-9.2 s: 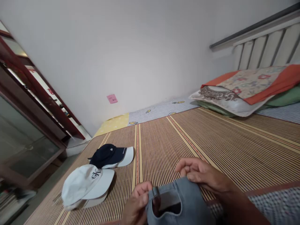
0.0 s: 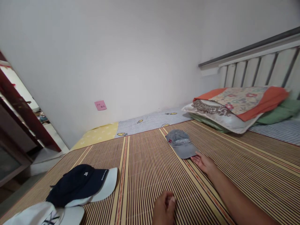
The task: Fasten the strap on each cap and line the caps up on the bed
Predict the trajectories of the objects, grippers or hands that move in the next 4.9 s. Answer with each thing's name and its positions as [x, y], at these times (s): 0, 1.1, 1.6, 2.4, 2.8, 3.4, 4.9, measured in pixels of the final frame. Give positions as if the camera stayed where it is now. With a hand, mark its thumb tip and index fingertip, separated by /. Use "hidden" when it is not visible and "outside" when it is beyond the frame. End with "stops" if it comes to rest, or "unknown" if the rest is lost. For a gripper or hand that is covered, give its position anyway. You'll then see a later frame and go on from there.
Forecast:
left hand: [174, 195]/[175, 199] [177, 198]/[177, 200] [177, 201]/[178, 200] [176, 202]/[178, 202] [176, 202]/[178, 202] stops

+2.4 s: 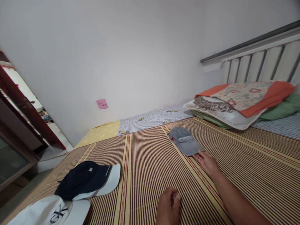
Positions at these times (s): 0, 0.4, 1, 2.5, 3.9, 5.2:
left hand: [178, 195]/[179, 195] [178, 195]/[179, 195] [178, 196]/[180, 196] [179, 196]/[180, 197] outside unknown
right hand: [197, 148]/[198, 151] [197, 148]/[198, 150] [196, 148]/[197, 151] [197, 146]/[196, 145] [170, 210]/[168, 210] [163, 195]/[165, 199]

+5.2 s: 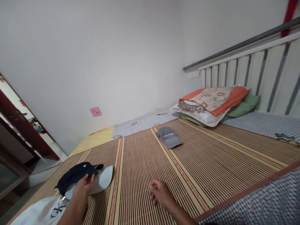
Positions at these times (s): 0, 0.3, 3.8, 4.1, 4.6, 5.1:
navy baseball cap: hidden [87, 151] [145, 176] [145, 177] [145, 176] [145, 173]
right hand: [147, 185]/[149, 188] [149, 178]/[149, 185] [155, 176]/[154, 175] stops

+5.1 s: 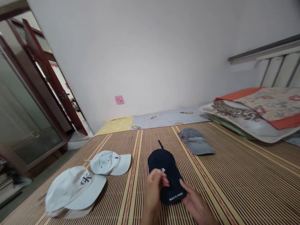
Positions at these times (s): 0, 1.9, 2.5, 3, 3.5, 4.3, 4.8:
navy baseball cap: [166, 173] [164, 177] [165, 181] [166, 182] [165, 181] [165, 174] [163, 177]
left hand: [162, 171]/[164, 178] [145, 174]/[146, 172] [150, 173]/[154, 172] [152, 175]/[154, 170] [150, 173]/[149, 169] [142, 167]/[141, 164] [150, 171]/[149, 174]
right hand: [179, 179]/[176, 177] [193, 160]/[192, 162] [175, 163]/[179, 172] [176, 163]/[174, 163] [178, 162]/[176, 162] [182, 157]/[181, 154] [178, 173]/[178, 171]

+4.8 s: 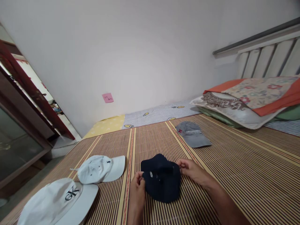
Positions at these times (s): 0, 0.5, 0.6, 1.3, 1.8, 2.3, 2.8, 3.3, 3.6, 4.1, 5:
navy baseball cap: [162, 179] [163, 188] [163, 188] [163, 183] stops
left hand: [147, 174]/[146, 178] [156, 191]/[153, 191] [155, 196]/[155, 193] [153, 182]/[152, 187] [152, 177]/[153, 181] [151, 174]/[150, 185] [155, 179]/[154, 186] [155, 182]/[155, 185] [155, 182]/[157, 184] [152, 180]/[155, 184] [154, 178]/[154, 183]
right hand: [177, 172]/[177, 170] [174, 176]/[175, 181] [171, 181]/[172, 182] [181, 162]/[180, 165] [179, 155]/[173, 155] [176, 161]/[169, 158] [178, 157]/[174, 158] [171, 168]/[171, 174] [173, 159]/[173, 166] [170, 170]/[172, 173] [171, 160]/[170, 164]

